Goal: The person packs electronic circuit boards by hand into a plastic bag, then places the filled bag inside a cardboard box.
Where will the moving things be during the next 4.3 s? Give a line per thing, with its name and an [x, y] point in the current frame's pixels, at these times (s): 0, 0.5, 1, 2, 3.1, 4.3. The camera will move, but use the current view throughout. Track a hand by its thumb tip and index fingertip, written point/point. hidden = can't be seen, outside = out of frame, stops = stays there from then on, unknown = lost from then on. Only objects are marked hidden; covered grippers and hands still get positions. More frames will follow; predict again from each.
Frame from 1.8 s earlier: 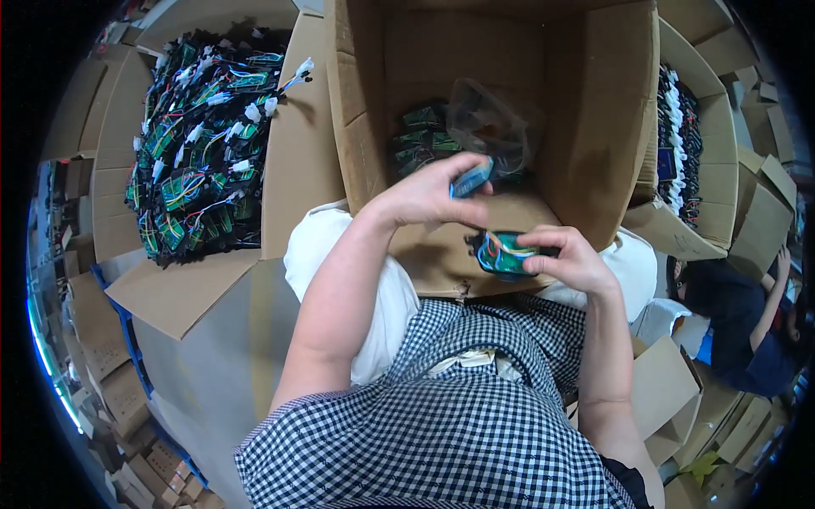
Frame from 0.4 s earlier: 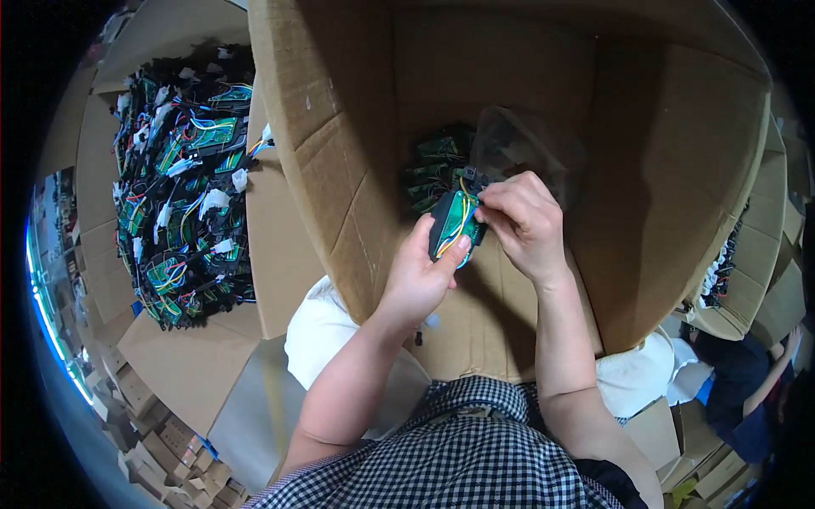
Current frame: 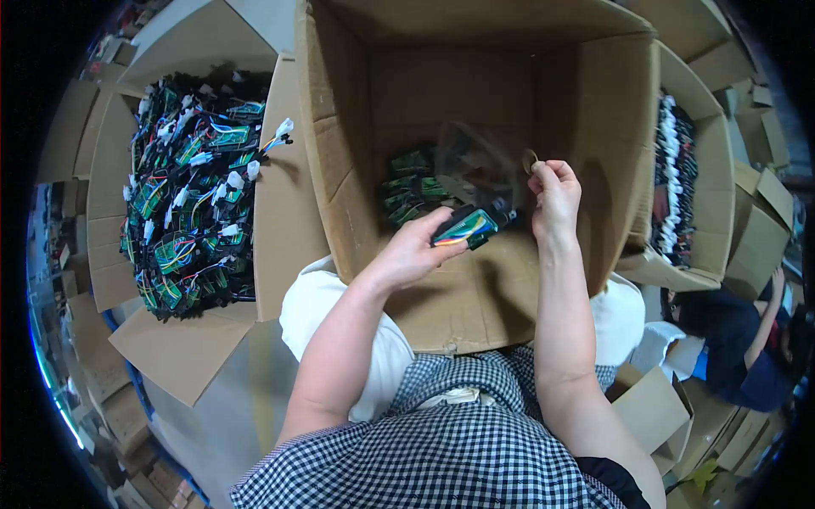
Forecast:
green circuit board modules with wires: [469, 227] [497, 297] [484, 337] hidden hidden hidden
yellow rubber band: [530, 162] [539, 293] [545, 359] hidden hidden hidden
left hand: [462, 243]/[456, 221] [478, 320]/[492, 286] [475, 369]/[484, 327] [181, 258]/[175, 242] [347, 158]/[370, 134] [494, 346]/[498, 278]
right hand: [530, 167]/[535, 169] [521, 292]/[528, 290] [619, 411]/[604, 351] [565, 234]/[562, 222] [406, 230]/[398, 220] [509, 294]/[513, 290]

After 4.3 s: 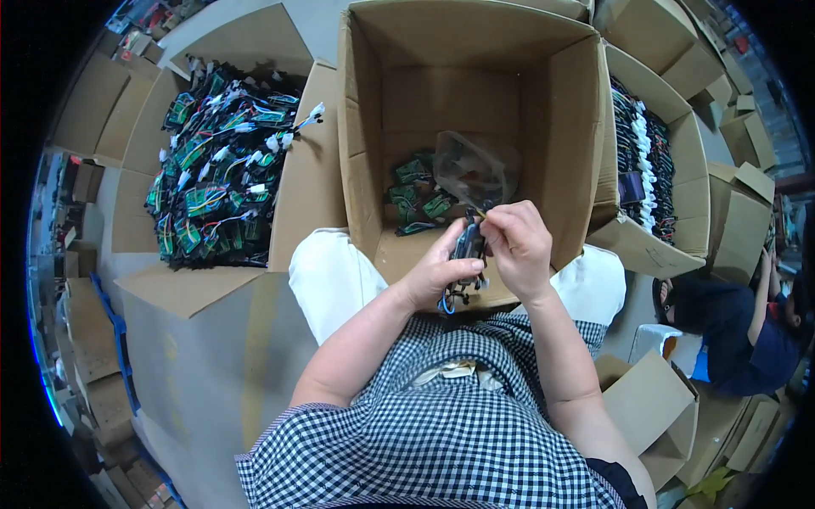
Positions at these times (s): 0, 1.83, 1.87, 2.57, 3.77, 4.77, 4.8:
green circuit board modules with wires: [467, 252] [456, 270] [456, 269] [466, 242] [452, 259] hidden hidden
yellow rubber band: [479, 214] hidden hidden [511, 244] hidden hidden hidden
left hand: [481, 266]/[483, 221] [484, 297]/[472, 228] [482, 296]/[472, 227] [476, 263]/[478, 239] [454, 303]/[452, 272] [387, 137]/[399, 131] [392, 136]/[403, 131]
right hand: [492, 222]/[493, 214] [485, 285]/[477, 267] [485, 284]/[480, 264] [532, 238]/[528, 201] [545, 222]/[551, 180] [448, 238]/[444, 223] [444, 237]/[440, 223]

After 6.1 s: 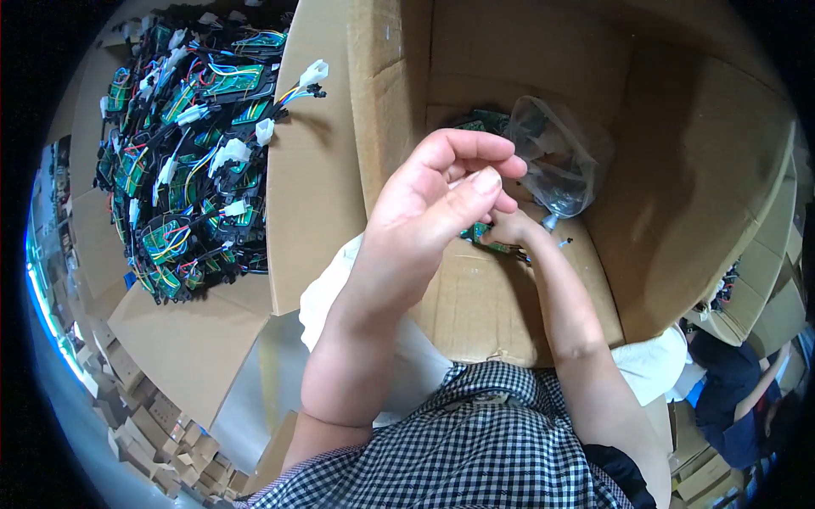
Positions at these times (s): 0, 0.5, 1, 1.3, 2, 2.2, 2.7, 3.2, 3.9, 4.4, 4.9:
green circuit board modules with wires: [484, 235] [575, 284] [575, 281] [596, 249] [503, 132] [507, 125] [571, 260] [510, 365] [510, 403] [509, 430] hidden
yellow rubber band: hidden hidden hidden hidden hidden hidden [575, 291] [569, 328] [557, 382] hidden hidden
left hand: [485, 171]/[502, 147] [576, 277]/[560, 220] [577, 308]/[568, 267] [572, 304]/[572, 214] [506, 163]/[493, 132] [521, 170]/[489, 117] [557, 289]/[557, 261] [494, 378]/[529, 366] [517, 392]/[535, 378] [489, 431]/[493, 405] [236, 302]/[248, 256]
right hand: [485, 244]/[489, 231] [601, 284]/[581, 257] [597, 281]/[608, 251] [624, 264]/[630, 201] [438, 196]/[439, 189] [443, 184]/[445, 176] [597, 277]/[611, 264] [587, 355]/[595, 334] [543, 406]/[571, 357] [587, 447]/[590, 416] [564, 269]/[563, 248]

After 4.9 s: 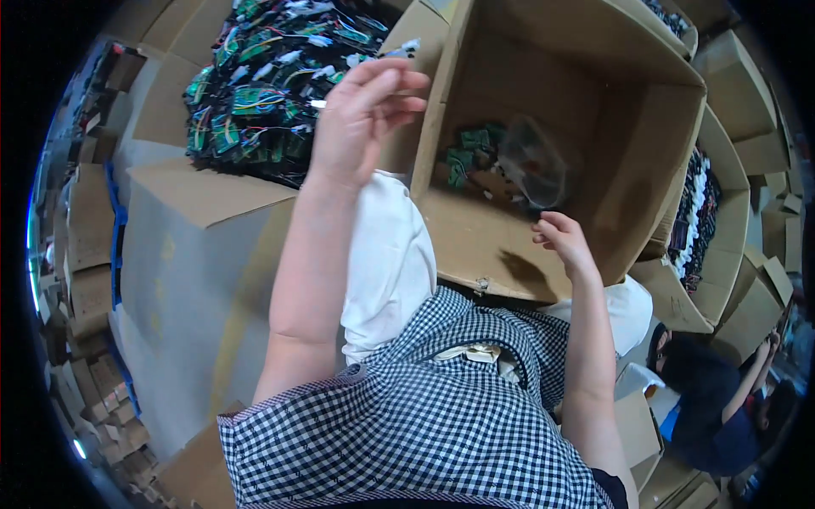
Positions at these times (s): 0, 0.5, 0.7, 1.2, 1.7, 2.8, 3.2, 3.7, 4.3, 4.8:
green circuit board modules with wires: hidden hidden hidden [461, 204] hidden [550, 162] [536, 196] [540, 266] [485, 107] [484, 90]
left hand: [382, 74]/[397, 64] [483, 78]/[504, 81] [464, 64]/[487, 72] [472, 69]/[491, 73] [490, 77]/[503, 81] [506, 102]/[505, 103] [525, 197]/[529, 165] [535, 290]/[540, 211] [489, 119]/[482, 115] [487, 94]/[478, 97]
right hand: [542, 223]/[541, 216] [474, 206]/[478, 188] [475, 191]/[475, 181] [482, 205]/[482, 197] [475, 189]/[479, 175] [530, 180]/[564, 167] [516, 233]/[548, 206] [544, 282]/[562, 239] [567, 170]/[568, 163] [527, 181]/[532, 182]

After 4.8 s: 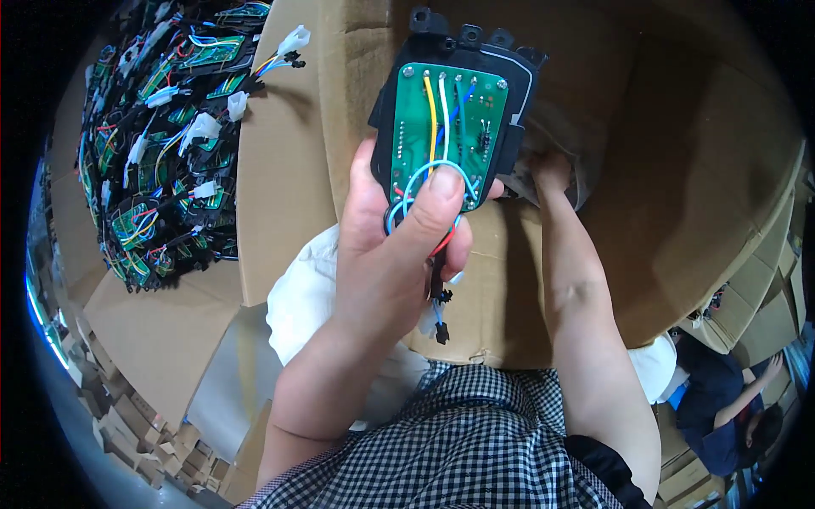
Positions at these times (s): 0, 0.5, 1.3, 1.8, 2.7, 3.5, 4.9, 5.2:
green circuit board modules with wires: [448, 130] [451, 146] [513, 156] [498, 253] [519, 413] [493, 408] hidden hidden
circuit board with small display: hidden hidden hidden hidden hidden hidden [456, 185] [553, 207]
yellow rubber band: hidden hidden [553, 166] [610, 228] hidden [573, 439] hidden hidden
left hand: [455, 164]/[438, 135] [458, 188]/[439, 145] [514, 188]/[494, 147] [491, 285]/[487, 243] [489, 432]/[521, 398] [464, 430]/[461, 382] [463, 124]/[482, 105] [509, 172]/[506, 154]
right hand: [534, 156]/[540, 153] [541, 154]/[545, 150] [573, 174]/[573, 165] [600, 238]/[599, 228] [546, 428]/[528, 421] [548, 461]/[580, 403] [459, 201]/[459, 197] [535, 268]/[534, 263]

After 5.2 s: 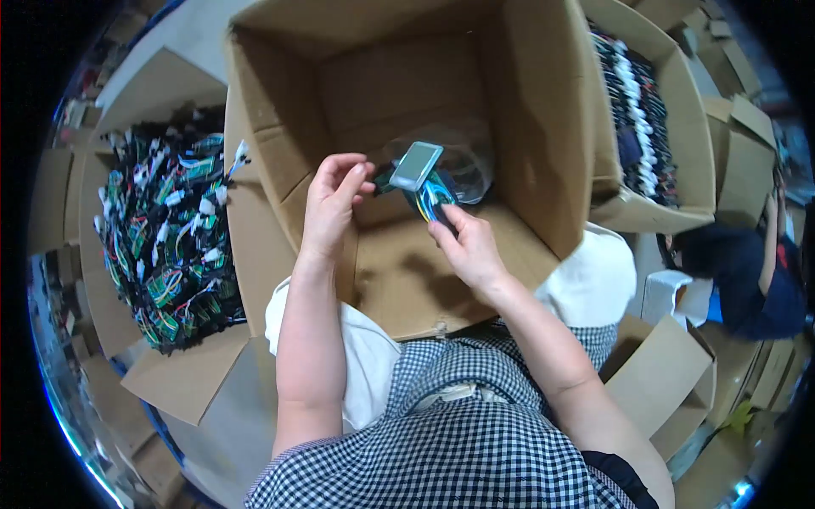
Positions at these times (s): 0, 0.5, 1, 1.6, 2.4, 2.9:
circuit board with small display: [424, 181] [464, 283] [461, 284] [488, 312] [517, 154] [662, 238]
large open cardboard box: [414, 146] [414, 146] [436, 145] [443, 157] [418, 198] [418, 198]
left hand: [362, 167]/[365, 162] [583, 216]/[604, 196] [503, 42]/outside [460, 129]/[466, 109] [348, 303]/[337, 289] [366, 282]/[357, 270]
right hand: [435, 226]/[437, 226] [476, 301]/[473, 298] [482, 299]/[478, 290] [496, 312]/[498, 304] [539, 190]/[530, 183] [657, 269]/[654, 261]

